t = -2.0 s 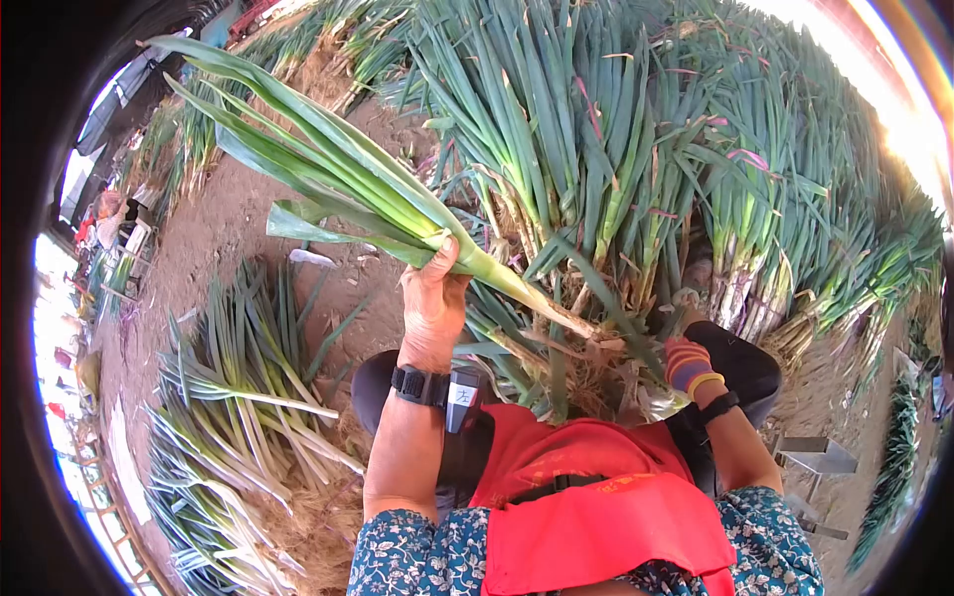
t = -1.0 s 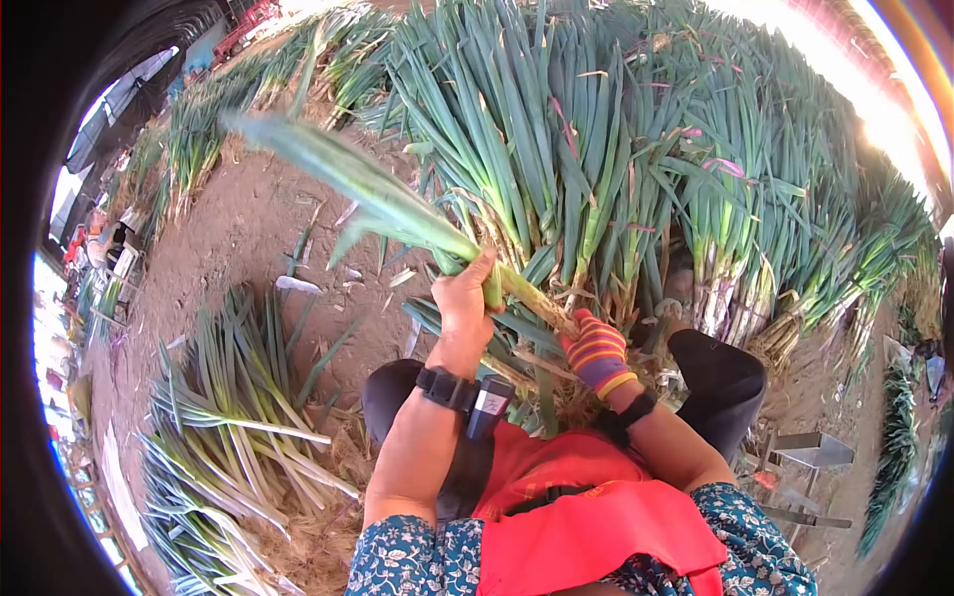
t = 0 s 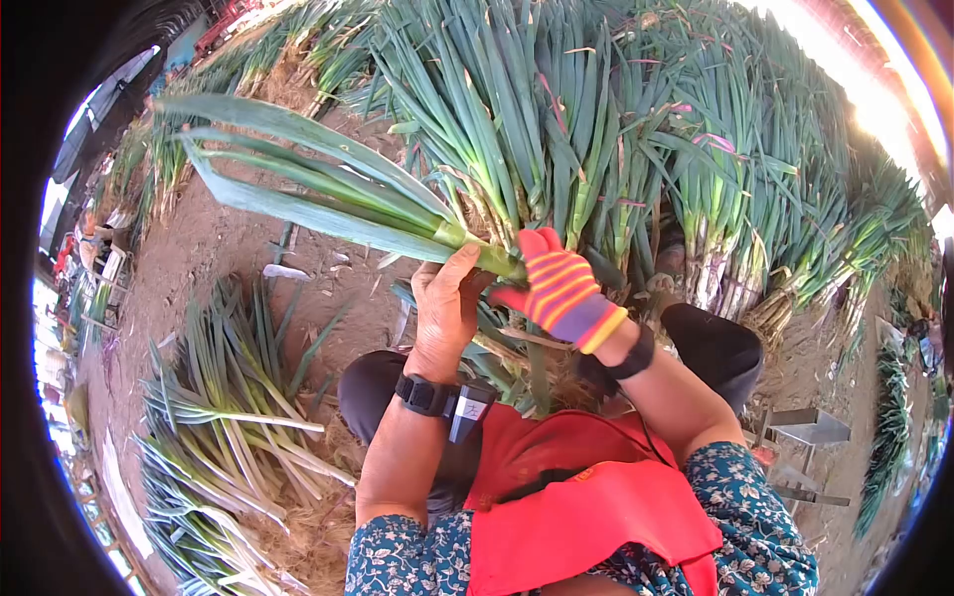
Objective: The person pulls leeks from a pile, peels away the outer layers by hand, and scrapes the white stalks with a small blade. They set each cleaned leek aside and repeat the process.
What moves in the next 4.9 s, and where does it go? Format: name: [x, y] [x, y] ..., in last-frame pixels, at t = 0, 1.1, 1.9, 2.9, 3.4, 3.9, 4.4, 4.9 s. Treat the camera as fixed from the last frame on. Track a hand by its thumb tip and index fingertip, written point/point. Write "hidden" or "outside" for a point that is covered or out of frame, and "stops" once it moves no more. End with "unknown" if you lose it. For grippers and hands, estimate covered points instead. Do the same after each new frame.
leek with long green leaves: [440, 234] [389, 258] [381, 249] [484, 279] [450, 290] [473, 80] hidden hidden
thick leek with bushy roots: [587, 186] [587, 186] [587, 186] [587, 186] [587, 186] [587, 186] [587, 186] [593, 157]
left hand: [468, 249]/[469, 235] [401, 253]/[402, 250] [369, 230]/[394, 239] [501, 340]/[502, 333] [345, 307]/[361, 315] [422, 275]/[435, 287] [454, 281]/[461, 291] [532, 229]/[537, 239]
right hand: [501, 292]/[521, 240] [612, 306]/[618, 271] [562, 349]/[568, 318] [521, 292]/[494, 246] [470, 340]/[467, 307] [513, 48]/[512, 38] [545, 355]/[541, 343] [556, 249]/[558, 254]

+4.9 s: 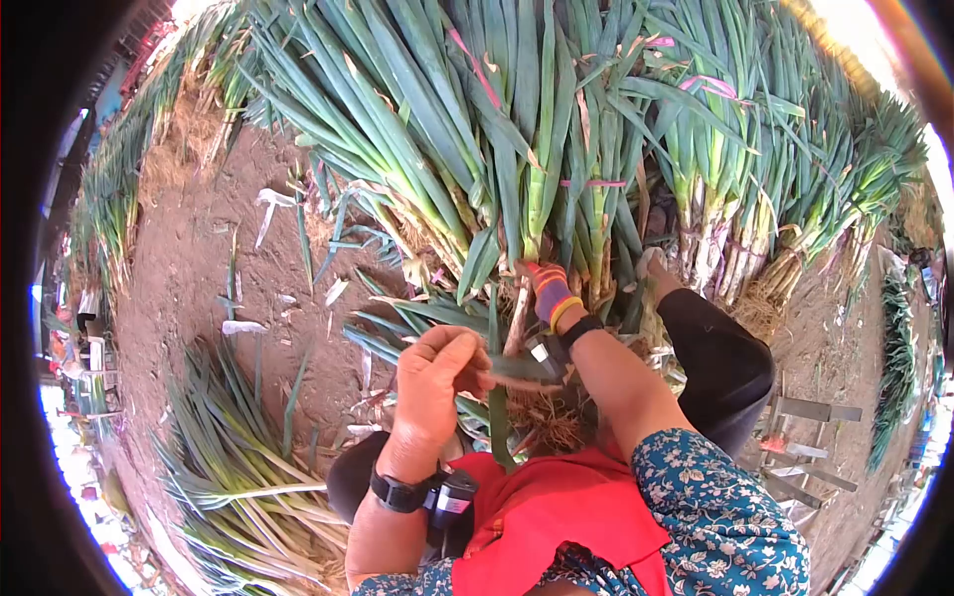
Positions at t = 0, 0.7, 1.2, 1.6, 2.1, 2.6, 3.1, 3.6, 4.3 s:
thick leek with bushy roots: [537, 201] [427, 445] outside [285, 571] [297, 529] [327, 464] [315, 539] [336, 582] outside
left hand: [460, 334]/[471, 342] [488, 343]/[482, 319] [378, 451]/[360, 401] [358, 440]/[343, 404] [363, 446]/[356, 404] [494, 440]/[497, 420] [386, 419]/[383, 397] [381, 428]/[389, 411] [306, 510]/[304, 497]
right hand: [516, 264]/[520, 268] [498, 437]/[523, 403] [413, 455]/[408, 413] [607, 405]/[607, 373] [493, 455]/[491, 418] [531, 389]/[543, 366] [544, 410]/[544, 368] [493, 453]/[513, 435] [586, 370]/[599, 364]

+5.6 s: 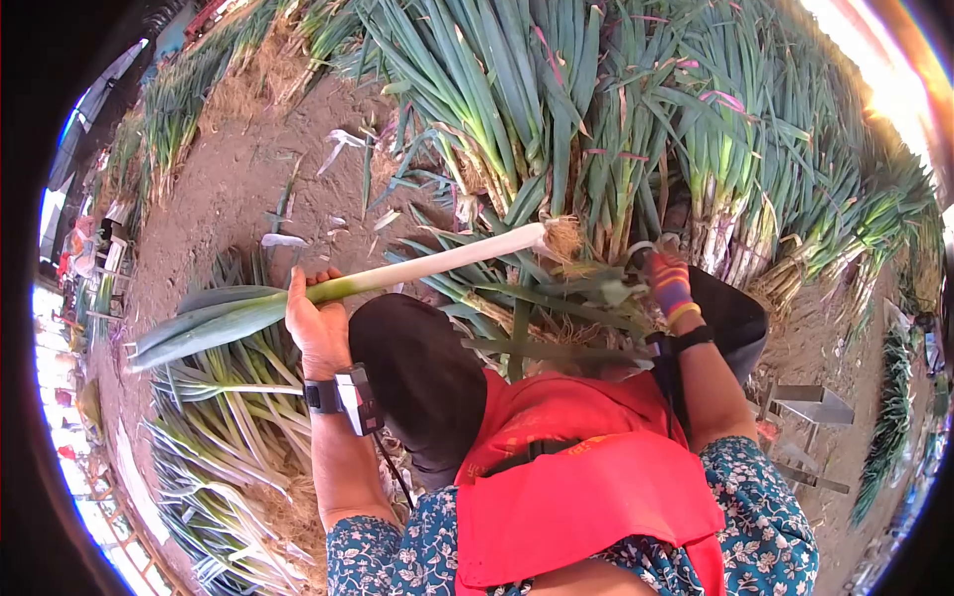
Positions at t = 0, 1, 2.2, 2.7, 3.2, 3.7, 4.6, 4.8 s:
thick leek with bushy roots: [328, 291] [313, 262] [302, 264] [240, 279] [180, 477] hidden hidden hidden
left hand: [297, 269]/[304, 275] [341, 249]/[336, 241] [351, 253]/[350, 251] [311, 279]/[307, 272] [150, 452]/[151, 443] [561, 211]/[564, 207] [627, 239]/[624, 240] [631, 245]/[627, 245]
right hand: [630, 265]/[628, 256] [606, 258]/[606, 249] [504, 289]/[512, 281] [565, 287]/[579, 265] [550, 311]/[556, 295] [625, 241]/[633, 234] [602, 251]/[600, 233] [589, 300]/[586, 291]

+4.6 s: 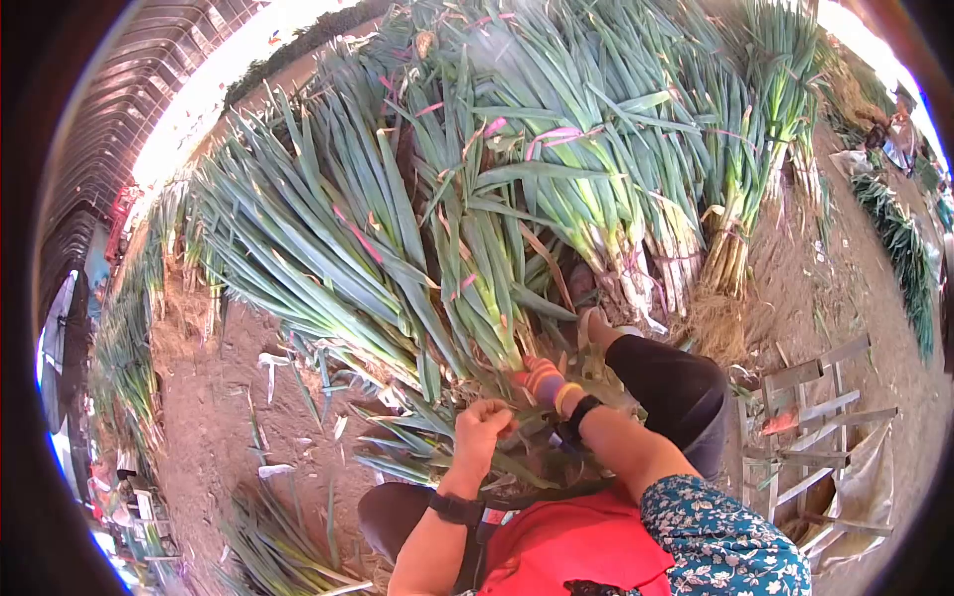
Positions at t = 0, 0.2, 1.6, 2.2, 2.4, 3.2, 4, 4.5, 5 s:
knife with orange handle: [812, 411] [812, 411] [812, 411] [812, 411] [812, 411] [821, 408] [844, 344] [521, 321] [516, 267]
left hand: [506, 412]/[506, 408] [511, 418]/[510, 413] [525, 435]/[527, 427] [510, 439]/[513, 432] [504, 439]/[505, 430] [534, 464]/[530, 457] [540, 471]/[540, 464] [514, 484]/[516, 478] [507, 476]/[510, 471]
right hand: [517, 384]/[507, 367] [538, 420]/[533, 411] [533, 478]/[530, 474] [522, 469]/[521, 465] [531, 456]/[530, 449] [781, 412]/[796, 411] [787, 395]/[795, 383] [552, 396]/[558, 367] [513, 307]/[519, 295]

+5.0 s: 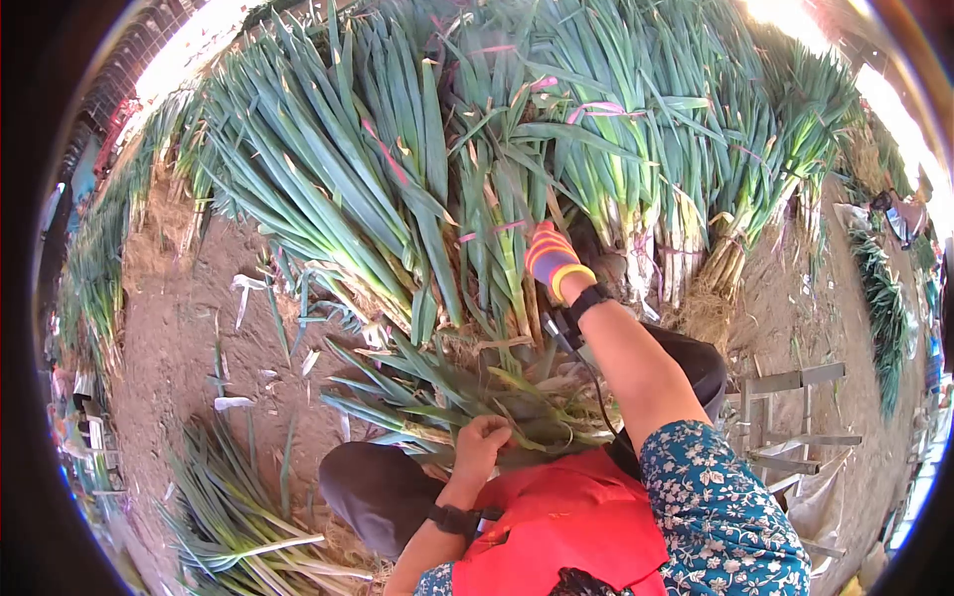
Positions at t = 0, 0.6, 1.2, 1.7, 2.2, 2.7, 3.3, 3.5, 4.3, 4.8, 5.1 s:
leek with bent leaves: hidden hidden hidden hidden hidden [511, 275] [511, 275] [511, 273] [373, 286] [253, 425] [239, 451]
knife with orange handle: [549, 216] [569, 266] [541, 254] [537, 264] [786, 317] [793, 412] [781, 418] stops
left hand: [506, 429]/[507, 424] [515, 436]/[516, 430] [519, 430]/[518, 424] [515, 427]/[515, 421] [510, 436]/[509, 428] [510, 437]/[506, 430] [446, 372]/[451, 371] [460, 380]/[464, 378] [419, 377]/[410, 360] [247, 416]/[263, 406] [206, 447]/[229, 430]
right hand: [536, 255]/[541, 246] [571, 341]/[588, 319] [543, 304]/[549, 294] [546, 315]/[552, 302] [757, 344]/[774, 341] [762, 411]/[771, 412] [524, 311]/[535, 292] [506, 321]/[520, 309] [413, 337]/[426, 318] [407, 446]/[400, 419] [537, 406]/[536, 393]

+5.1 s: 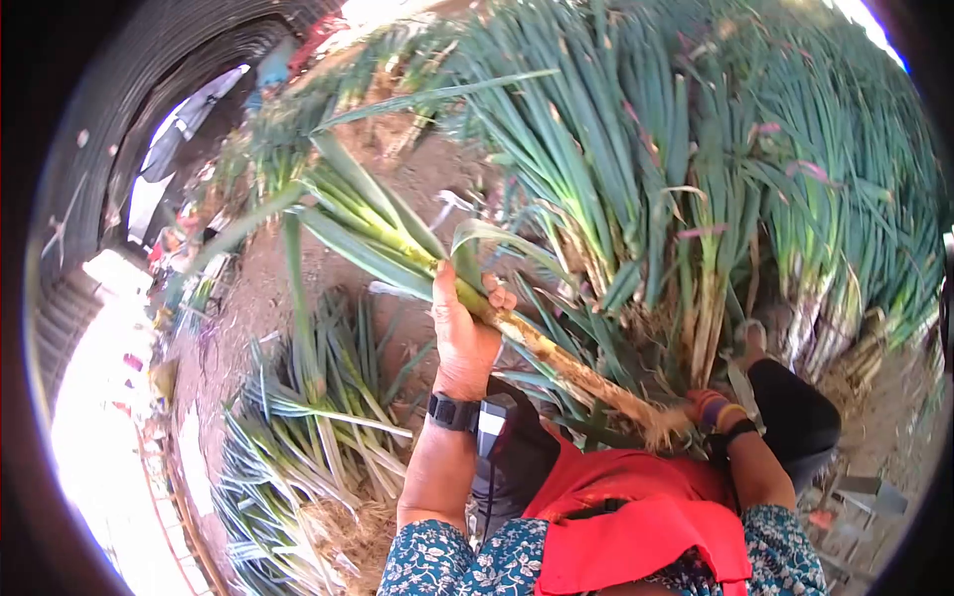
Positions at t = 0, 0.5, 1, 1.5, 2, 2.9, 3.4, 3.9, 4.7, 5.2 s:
leek with bent leaves: [455, 291] [543, 294] [553, 290] [552, 306] [544, 305] [582, 259] [560, 317] [553, 315] [508, 333] [499, 347]
left hand: [439, 265]/[468, 264] [560, 306]/[560, 286] [566, 315]/[565, 293] [559, 312]/[552, 291] [544, 307]/[537, 283] [654, 375]/[651, 359] [575, 302]/[582, 305] [554, 303]/[588, 315] [448, 299]/[476, 305] [452, 296]/[451, 306]
right hand: [682, 401]/[684, 391] [616, 394]/[613, 359] [576, 332]/[583, 309] [620, 383]/[626, 356] [677, 380]/[683, 345] [662, 335]/[665, 324] [650, 372]/[663, 330] [620, 331]/[632, 331] [655, 415]/[656, 369] [651, 413]/[637, 391]

